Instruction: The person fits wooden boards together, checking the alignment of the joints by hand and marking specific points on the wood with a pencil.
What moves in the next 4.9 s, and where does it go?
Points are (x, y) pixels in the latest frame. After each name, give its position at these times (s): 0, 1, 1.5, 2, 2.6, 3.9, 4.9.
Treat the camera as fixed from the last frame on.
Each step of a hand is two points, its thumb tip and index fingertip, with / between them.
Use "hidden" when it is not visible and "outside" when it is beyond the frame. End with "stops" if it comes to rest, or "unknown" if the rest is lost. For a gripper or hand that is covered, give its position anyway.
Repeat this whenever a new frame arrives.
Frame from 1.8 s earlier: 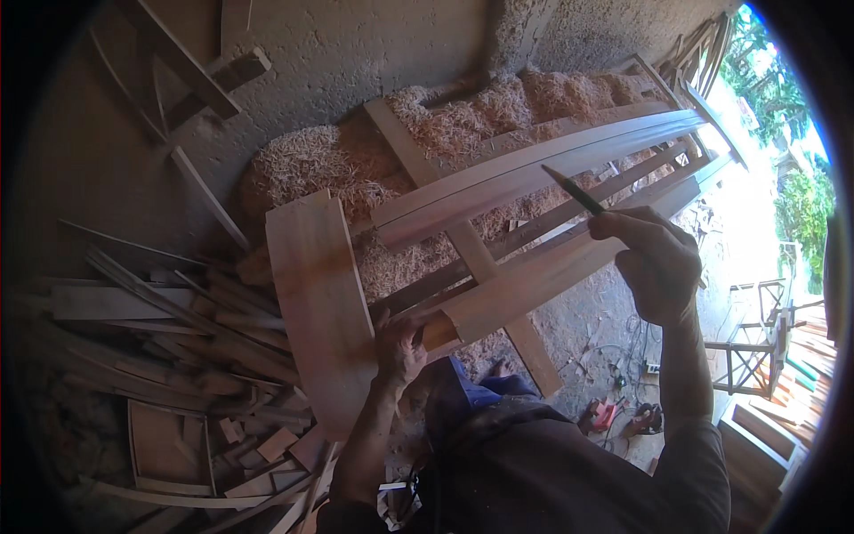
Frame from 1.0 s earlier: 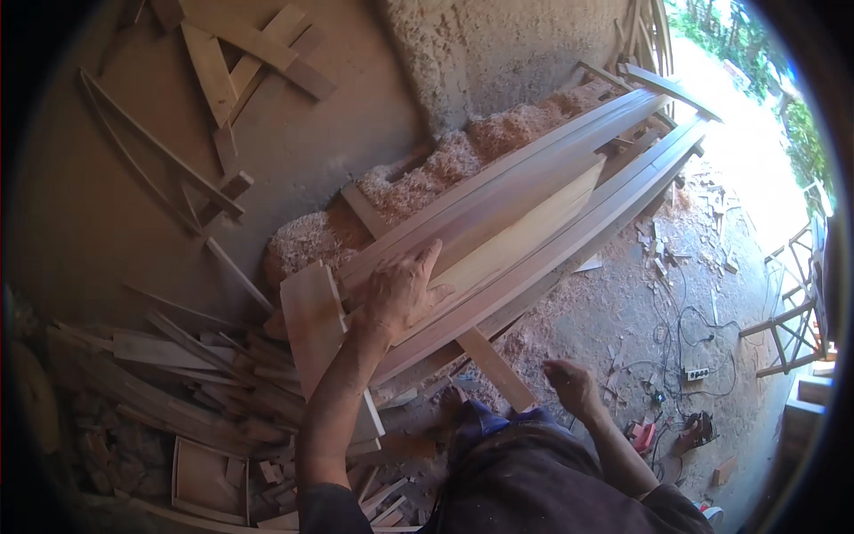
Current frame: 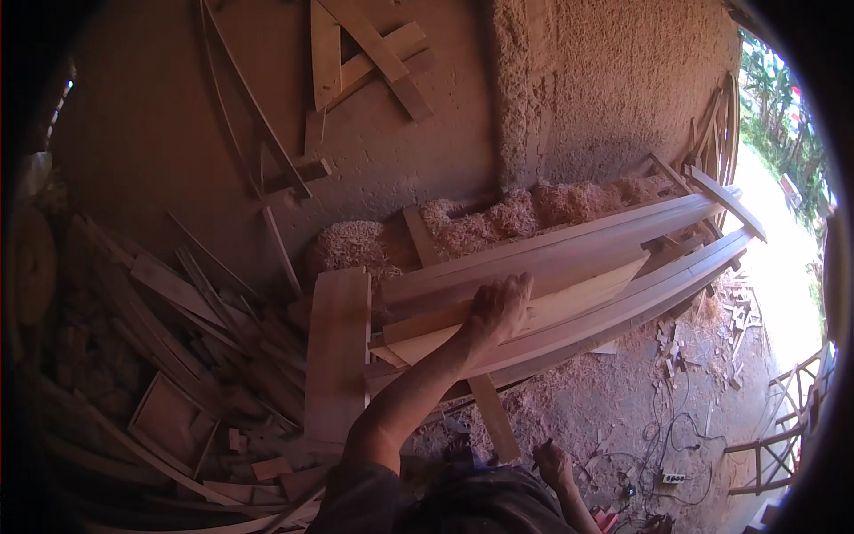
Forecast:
green pencil: (548, 445) (544, 439) (546, 439) hidden hidden (615, 407) (577, 369)
wide wooden board with tenons: (527, 304) (514, 308) (507, 314) (513, 314) (537, 305) (557, 329) (535, 365)
left hand: (533, 313)/(520, 285) (504, 322)/(491, 292) (509, 315)/(496, 290) (507, 311)/(502, 284) (498, 323)/(486, 295) (496, 370)/(496, 341) (500, 423)/(511, 395)
right hand: (538, 453)/(540, 456) (536, 447)/(535, 452) (538, 445)/(539, 453) (528, 440)/(528, 446) (510, 450)/(514, 453) (620, 405)/(614, 405) (585, 379)/(584, 376)

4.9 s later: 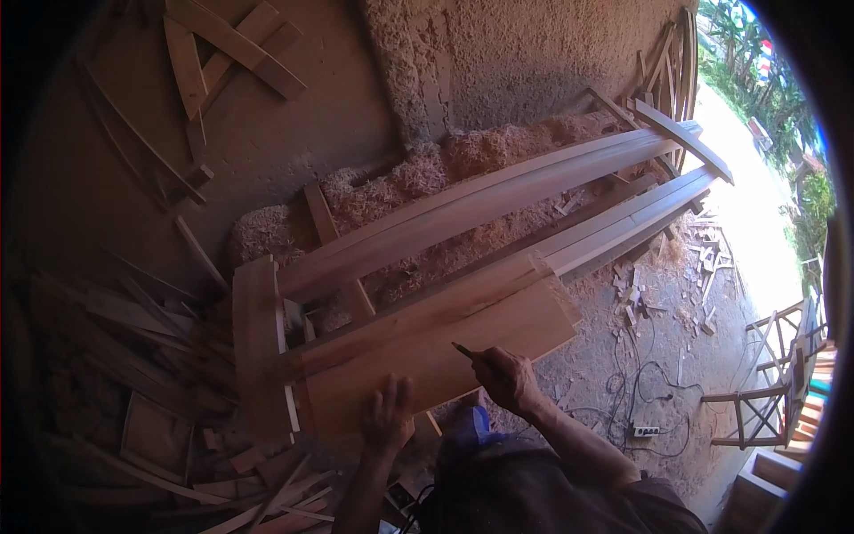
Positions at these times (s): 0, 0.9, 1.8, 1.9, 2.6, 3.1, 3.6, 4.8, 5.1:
green pencil: (468, 354) (552, 293) (556, 191) (528, 169) (480, 186) (473, 204) (603, 261) (718, 180) (703, 150)
wide wooden board with tenons: (434, 344) (433, 333) (428, 266) (408, 255) (406, 258) (424, 252) (497, 237) stops
left hand: (404, 408)/(406, 380) (390, 404)/(393, 367) (350, 361)/(338, 333) (342, 351)/(329, 323) (366, 348)/(356, 318) (382, 345)/(364, 311) (537, 290)/(526, 263) (696, 178)/(691, 171) (698, 167)/(685, 158)
right hand: (479, 365)/(479, 360) (545, 332)/(545, 316) (547, 211)/(539, 203) (516, 189)/(513, 185) (476, 207)/(471, 192) (470, 221)/(461, 210) (597, 286)/(596, 259) (720, 181)/(717, 182) (706, 155)/(704, 151)

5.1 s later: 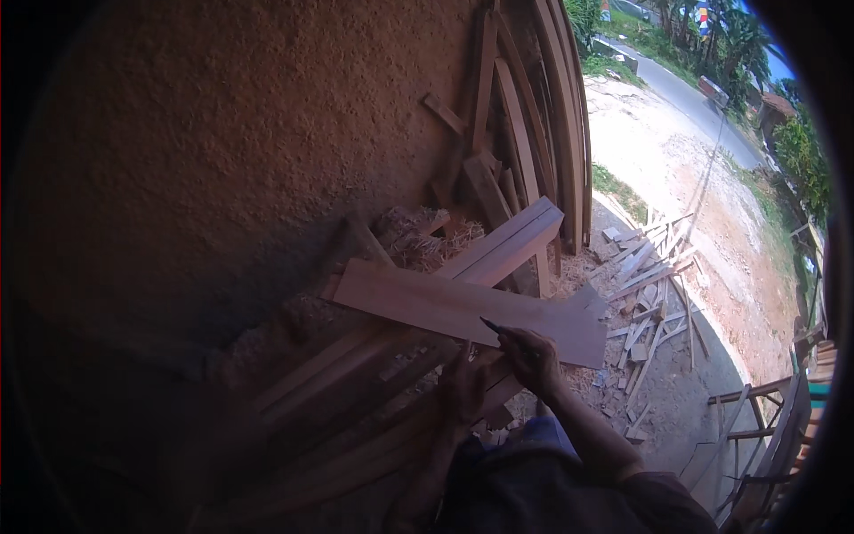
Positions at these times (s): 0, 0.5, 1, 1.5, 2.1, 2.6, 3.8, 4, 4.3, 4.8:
green pencil: (496, 330) (483, 320) (582, 287) (598, 276) (579, 303) (560, 271) (574, 295) (573, 294) (575, 291) (575, 286)
narrow wooden board with tenons: (467, 311) (459, 315) (473, 324) (491, 322) (482, 387) (468, 391) (498, 388) (498, 387) (494, 387) (514, 369)
left hand: (486, 366)/(466, 342) (484, 369)/(466, 355) (431, 329)/(422, 328) (424, 345)/(423, 326) (396, 451)/(398, 397) (398, 463)/(386, 413) (409, 455)/(404, 434) (411, 456)/(402, 439) (410, 450)/(401, 442) (499, 408)/(480, 370)
right hand: (504, 340)/(502, 330) (495, 328)/(491, 322) (582, 309)/(579, 303) (600, 282)/(580, 281) (593, 334)/(581, 319) (586, 299)/(574, 292) (592, 318)/(584, 309) (592, 318)/(583, 310) (594, 317)/(584, 306) (590, 326)/(583, 306)

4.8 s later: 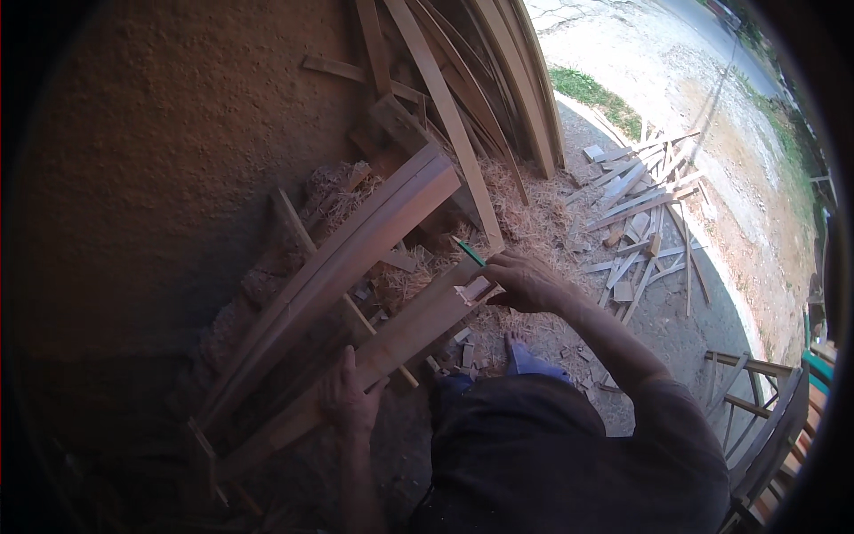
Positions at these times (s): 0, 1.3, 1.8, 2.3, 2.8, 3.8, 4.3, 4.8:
left hand: (384, 382)/(351, 350) (382, 379)/(357, 357) (384, 381)/(356, 358) (384, 382)/(357, 359) (384, 382)/(358, 360) (384, 380)/(359, 367) stops

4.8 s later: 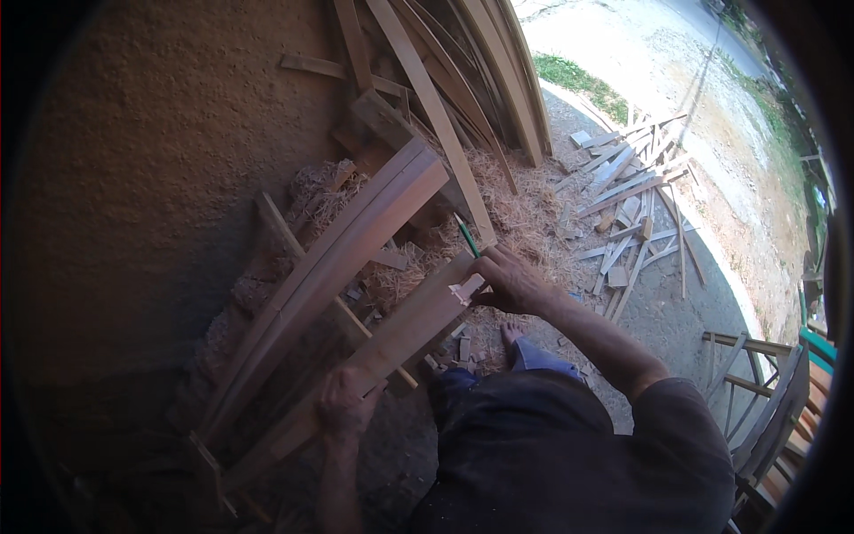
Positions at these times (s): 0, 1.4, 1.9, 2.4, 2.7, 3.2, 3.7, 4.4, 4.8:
green pencil: (468, 236) (537, 306) hidden hidden hidden (473, 252) (472, 249) (477, 242) (479, 241)
left hand: (383, 386)/(355, 375) (385, 385)/(362, 375) (380, 366)/(371, 347) (394, 360)/(371, 341) (402, 363)/(379, 341) (396, 382)/(364, 367) stops
right hand: (475, 300)/(474, 269) (527, 295)/(520, 295) (512, 258)/(503, 235) (506, 252)/(499, 235) (503, 275)/(494, 255) (487, 295)/(476, 273) (484, 302)/(475, 275) (488, 298)/(481, 269) (487, 297)/(483, 267)

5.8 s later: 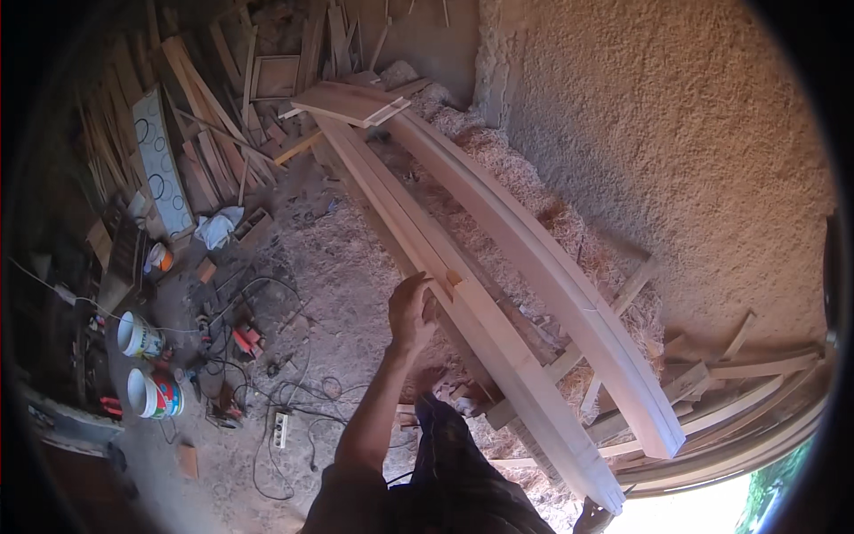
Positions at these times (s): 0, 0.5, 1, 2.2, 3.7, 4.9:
green pencil: hidden hidden hidden (614, 487) (564, 517) outside
narrow wooden board with tenons: (531, 387) (532, 386) (531, 386) (527, 398) (568, 438) (567, 439)
left hand: (434, 299)/(432, 281) (449, 313)/(456, 284) (448, 309)/(451, 290) (418, 280)/(420, 262) (564, 471)/(580, 445) (561, 470)/(578, 449)
right hand: (589, 496)/(606, 491) (589, 497)/(610, 490) (587, 497)/(608, 489) (570, 492)/(592, 490) (576, 499)/(575, 506) (598, 533)/(601, 528)

